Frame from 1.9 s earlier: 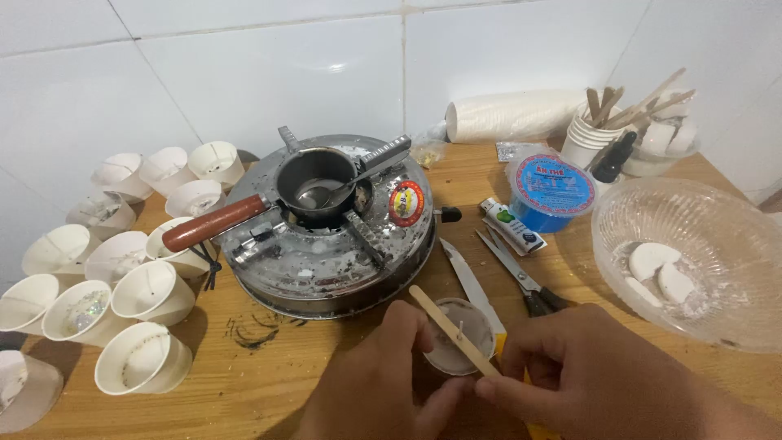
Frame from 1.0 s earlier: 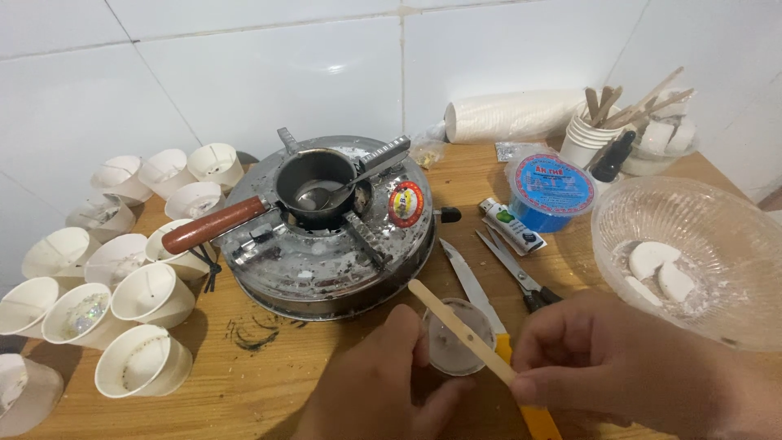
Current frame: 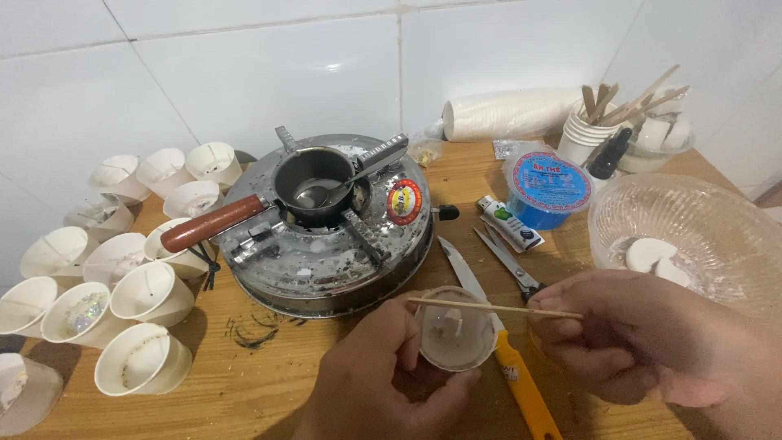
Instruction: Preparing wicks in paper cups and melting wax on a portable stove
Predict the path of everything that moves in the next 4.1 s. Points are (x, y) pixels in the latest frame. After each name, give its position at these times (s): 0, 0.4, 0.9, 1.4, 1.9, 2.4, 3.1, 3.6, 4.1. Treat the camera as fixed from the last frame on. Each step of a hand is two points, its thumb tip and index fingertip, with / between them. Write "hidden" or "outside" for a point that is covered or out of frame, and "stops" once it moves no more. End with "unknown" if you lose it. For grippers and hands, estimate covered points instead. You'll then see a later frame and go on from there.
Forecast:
wooden popsicle stick: (495, 308) (495, 303) (498, 297) (495, 298) (494, 299) (492, 299) (507, 300) (519, 287) (492, 242)
small cup with grey wax candle: (455, 330) (455, 326) (454, 327) (452, 327) (450, 324) (455, 330) (431, 315) (408, 308) (441, 352)
left hand: (465, 370)/(404, 367) (477, 366)/(403, 364) (472, 372)/(399, 356) (473, 372)/(395, 356) (472, 370)/(391, 360) (485, 374)/(398, 356) (460, 356)/(371, 354) (442, 351)/(340, 344) (458, 390)/(406, 356)
right hand: (542, 309)/(577, 332) (547, 316)/(577, 328) (545, 300)/(578, 326) (541, 303)/(578, 324) (533, 281)/(581, 320) (530, 278)/(574, 320) (544, 276)/(594, 304) (541, 265)/(594, 293) (544, 257)/(573, 298)

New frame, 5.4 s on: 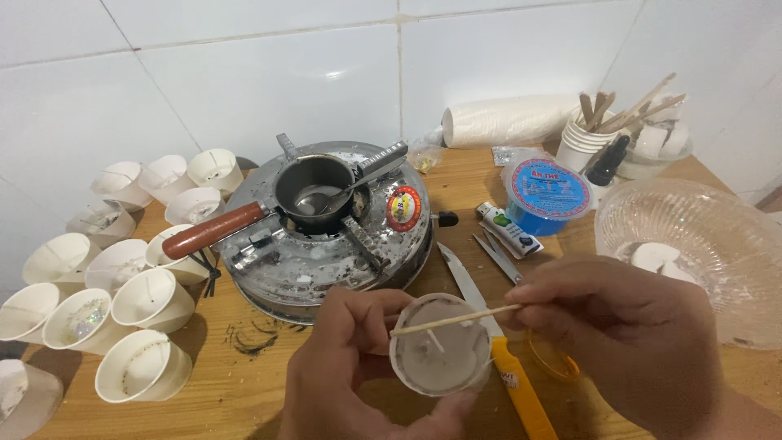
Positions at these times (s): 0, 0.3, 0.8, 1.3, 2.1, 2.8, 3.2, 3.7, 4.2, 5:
wooden popsicle stick: (457, 319) (452, 317) (461, 302) (492, 246) (490, 285) (476, 271) (474, 268) (472, 268) hidden hidden
small cup with grey wax candle: (440, 345) (434, 340) (426, 338) (439, 366) stops
small wooden-handled metal pot with spoon: (315, 191) (315, 191) (315, 191) (315, 191) (315, 191) (312, 190) (315, 176) (300, 161) (284, 164) (299, 160)
round metal portable stove: (326, 233) (326, 233) (326, 233) (326, 233) (326, 233) (326, 233) (326, 233) (326, 233) (326, 233) (343, 237)
left hand: (481, 379)/(389, 357) (462, 385)/(375, 345) (441, 377)/(362, 340) (454, 407)/(411, 364) (235, 218)/(195, 198) (226, 234)/(221, 231) (219, 232)/(227, 218) (202, 225)/(217, 212) (210, 223)/(212, 218) (231, 233)/(239, 233)
right hand: (527, 318)/(524, 301) (528, 317)/(522, 307) (532, 305)/(523, 299) (545, 281)/(545, 284) (511, 312)/(540, 326) (497, 303)/(497, 307) (491, 294)/(493, 298) (489, 288)/(483, 287) (427, 232)/(440, 185) (412, 271)/(432, 230)

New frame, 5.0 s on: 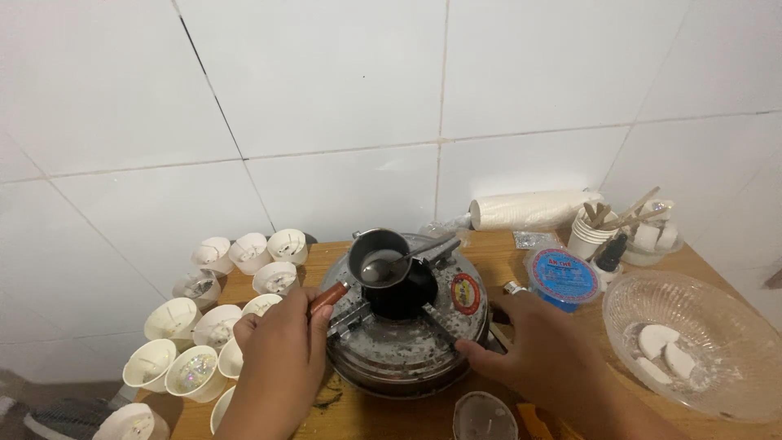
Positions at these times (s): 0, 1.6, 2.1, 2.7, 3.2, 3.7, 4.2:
small wooden-handled metal pot with spoon: (380, 259) hidden hidden (359, 395) stops
round metal portable stove: (404, 314) (415, 301) (417, 301) (417, 305) (421, 306) (413, 307) (425, 296)
right hand: (460, 345)/(473, 310) (480, 321)/(511, 302) (484, 316)/(509, 303) (483, 315)/(505, 307) (484, 316)/(505, 310) (481, 314)/(506, 309) (527, 284)/(531, 277)

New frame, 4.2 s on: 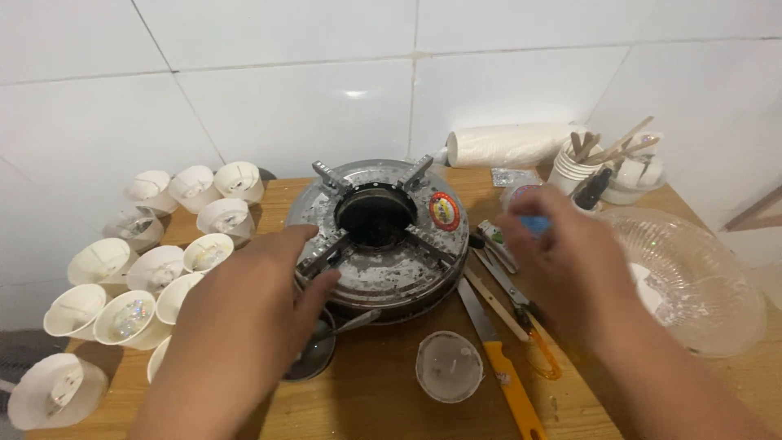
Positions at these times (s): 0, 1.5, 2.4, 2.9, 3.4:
plastic tub of blue gel fuel: (530, 215) (539, 214) (434, 317) (424, 316) (439, 333)
left hand: (331, 277)/(313, 234) (355, 285)/(344, 272) (445, 413)/(362, 271) (432, 403)/(356, 277) (424, 394)/(380, 330)
right hand: (504, 222)/(508, 215) (536, 235)/(543, 237) (513, 332)/(496, 323) (469, 376)/(459, 342) (497, 287)/(495, 295)

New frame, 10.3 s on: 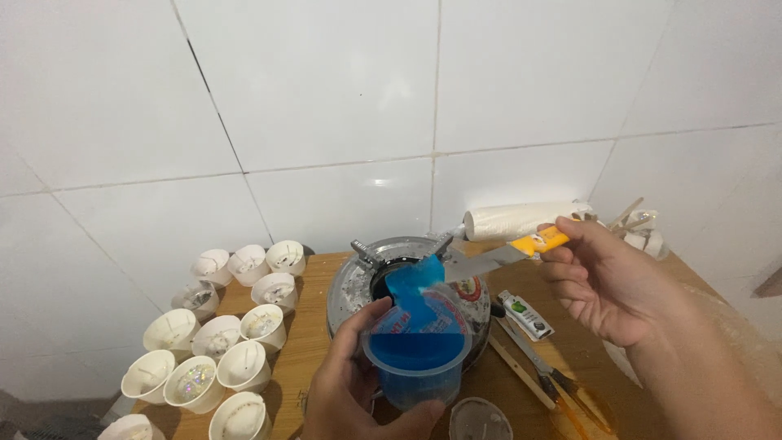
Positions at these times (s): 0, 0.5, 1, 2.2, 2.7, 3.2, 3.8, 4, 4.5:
plastic tub of blue gel fuel: (417, 351) (407, 348) (410, 346) (413, 347) (418, 346) (422, 348) (426, 347) (428, 351) (437, 363)
yellow-handled knife: (513, 251) (532, 266) (540, 272) (598, 353) (590, 360) (581, 369) (565, 341) (570, 328) (562, 301)
chunk of blue gel fuel: (414, 284) (410, 311) (416, 319) (409, 394) (418, 397) (425, 405) (432, 394) stops
left hand: (444, 400)/(392, 301) (434, 382)/(374, 297) (434, 386)/(376, 296) (435, 399)/(373, 308) (418, 379)/(380, 314) (434, 407)/(385, 316) (437, 380)/(389, 305) (450, 394)/(397, 305) (470, 403)/(402, 299)
right hand: (555, 223)/(572, 248) (581, 226)/(575, 247) (600, 231)/(584, 242) (691, 355)/(722, 317) unknown

